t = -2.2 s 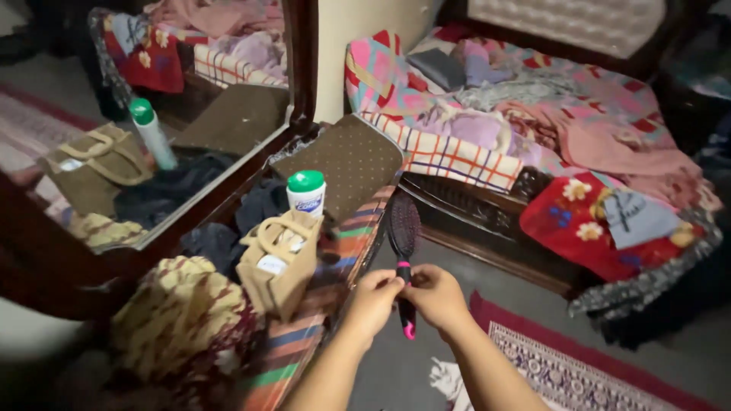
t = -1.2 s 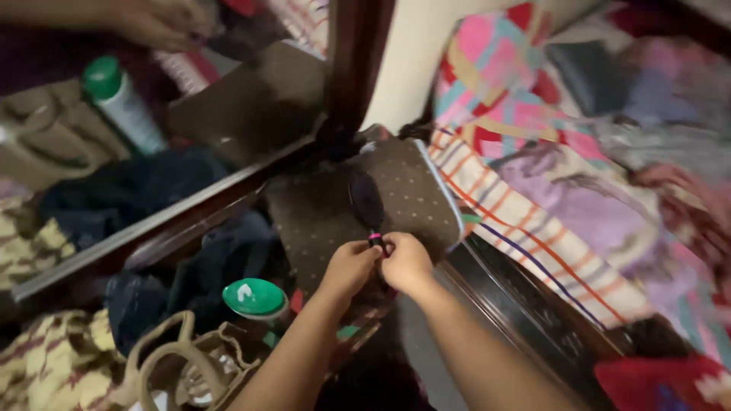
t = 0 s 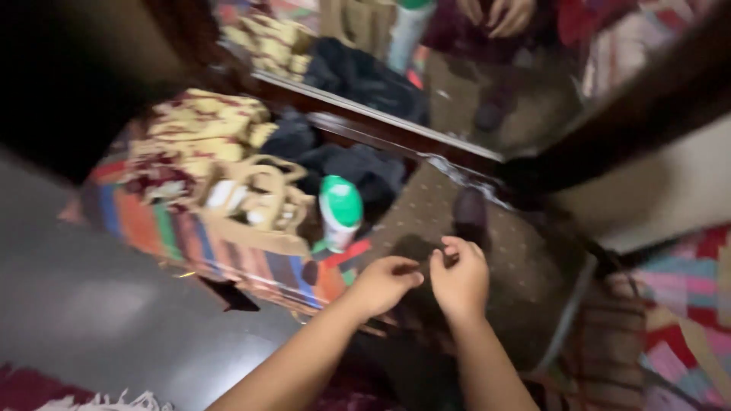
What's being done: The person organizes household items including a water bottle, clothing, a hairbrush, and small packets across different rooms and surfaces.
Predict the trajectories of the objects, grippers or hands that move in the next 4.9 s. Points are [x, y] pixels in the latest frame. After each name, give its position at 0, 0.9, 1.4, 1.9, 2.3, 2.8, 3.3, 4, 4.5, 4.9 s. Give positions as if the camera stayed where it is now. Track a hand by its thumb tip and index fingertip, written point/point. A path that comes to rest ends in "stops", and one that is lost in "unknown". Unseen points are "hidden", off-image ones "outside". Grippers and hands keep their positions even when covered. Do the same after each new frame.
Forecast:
left hand: [420, 277]/[414, 265] outside outside outside outside outside outside outside outside outside
right hand: [437, 252]/[446, 241] outside outside outside outside outside outside outside outside outside

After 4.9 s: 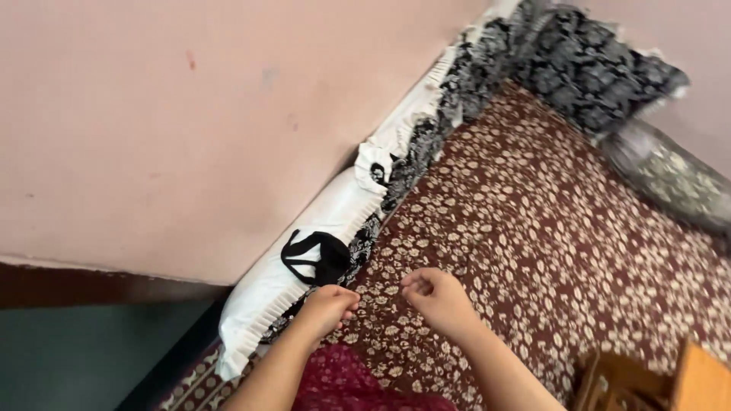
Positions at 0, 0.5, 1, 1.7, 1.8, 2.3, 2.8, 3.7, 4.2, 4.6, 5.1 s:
black cloth face mask: [319, 257] [319, 257] [319, 257] [324, 251] [321, 254] outside outside outside outside outside outside
left hand: [355, 298]/[355, 304] [364, 275]/[367, 283] [356, 288]/[342, 283] [339, 269]/[333, 270] [331, 272]/[326, 272] outside outside outside outside outside outside
right hand: [406, 292]/[405, 287] [401, 262]/[399, 260] [366, 275]/[360, 268] [348, 275]/[340, 258] [346, 276]/[333, 252] [221, 406]/[217, 389] outside outside outside outside outside

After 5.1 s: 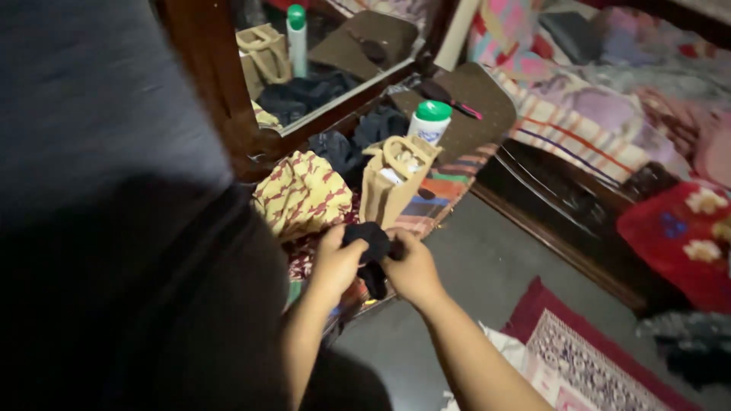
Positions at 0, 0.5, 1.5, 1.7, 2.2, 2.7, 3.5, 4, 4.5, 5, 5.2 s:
black cloth face mask: [369, 249] [337, 181] hidden hidden hidden hidden hidden hidden hidden hidden hidden
left hand: [365, 244]/[364, 235] [333, 174]/[313, 157] outside outside unknown
right hand: [382, 256]/[381, 241] [352, 173]/[347, 168] outside outside unknown

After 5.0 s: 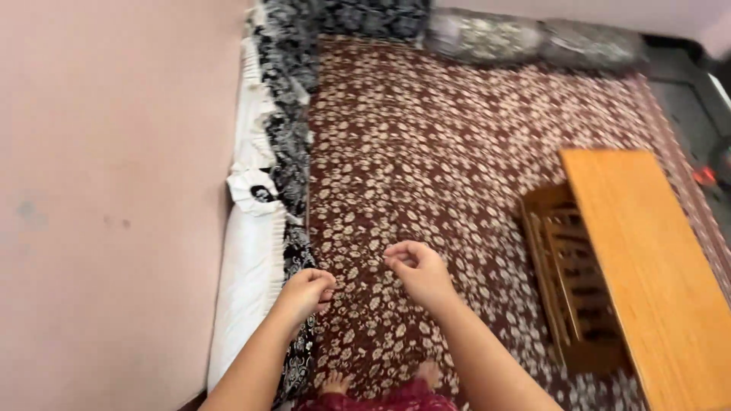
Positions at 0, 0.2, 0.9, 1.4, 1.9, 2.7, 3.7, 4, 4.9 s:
black floral cushion with white frill: [260, 291] [260, 291] [260, 291] [260, 291] [256, 306] [278, 302] [254, 296] stops
left hand: [328, 280]/[334, 282] [315, 262]/[320, 262] [295, 252]/[298, 252] [272, 277]/[251, 291] [276, 320]/[223, 334] [313, 376]/outside [263, 327]/[251, 288] [224, 345]/[216, 343] [249, 295]/[218, 296]
right hand: [389, 261]/[388, 255] [378, 224]/[374, 220] [313, 183]/[304, 185] [263, 229]/[255, 231] [273, 232]/[226, 234] [270, 206]/[255, 200] [276, 231]/[256, 241] [227, 228]/[235, 219] [260, 263]/[232, 268]

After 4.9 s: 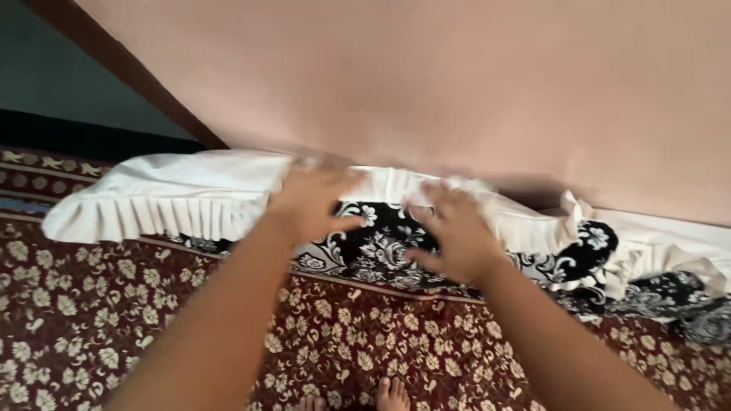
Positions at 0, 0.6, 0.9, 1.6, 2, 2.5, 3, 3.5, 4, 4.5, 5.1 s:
black floral cushion with white frill: [360, 223] [360, 217] [345, 222] [341, 225] [320, 230] stops
black floral cushion with white frill: [674, 268] [674, 268] [674, 268] [674, 268] [674, 268] [674, 268] [682, 269] [655, 274] [638, 271] [626, 269] [572, 264]
left hand: [353, 228]/[362, 174] [308, 257]/[353, 232] [93, 226]/[64, 200] [199, 204]/[157, 159] [492, 318]/[513, 266] [607, 308]/[644, 277] [577, 237]/[580, 210] [608, 236]/[598, 225] [585, 221]/[567, 197] [708, 319]/[703, 281] [597, 258]/[570, 217]
right hand: [410, 249]/[407, 199] [383, 263]/[377, 229] [507, 257]/[525, 203] [524, 251]/[553, 214] [619, 352]/[640, 313] outside outside outside outside outside outside

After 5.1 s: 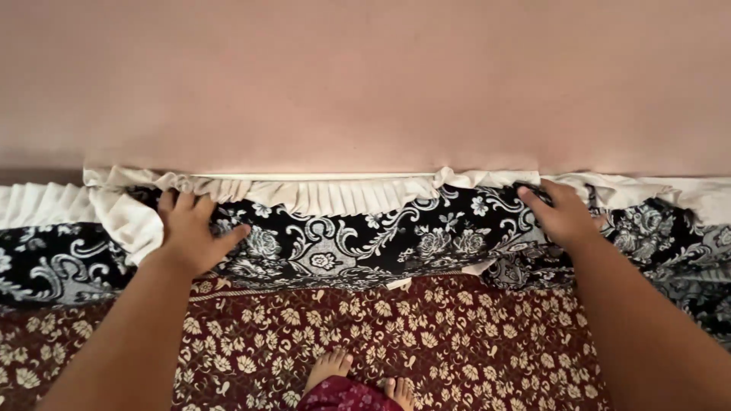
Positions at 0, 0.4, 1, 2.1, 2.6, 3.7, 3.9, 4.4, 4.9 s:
black floral cushion with white frill: [360, 231] [353, 232] [308, 233] stops
black floral cushion with white frill: [651, 228] [651, 228] [651, 228] [662, 231] [669, 243] [653, 227] [647, 219] [645, 220] [609, 225]
left hand: [245, 232]/[212, 190] [285, 196]/[250, 187] [492, 319]/[491, 298] [570, 210]/[570, 175] [601, 203]/[594, 178] [625, 234]/[600, 209] outside [635, 213]/[598, 169] [585, 197]/[539, 173]
right hand: [522, 193]/[547, 177] [518, 196]/[539, 177] [699, 314]/[719, 283] outside outside outside [720, 257]/[700, 230] outside outside

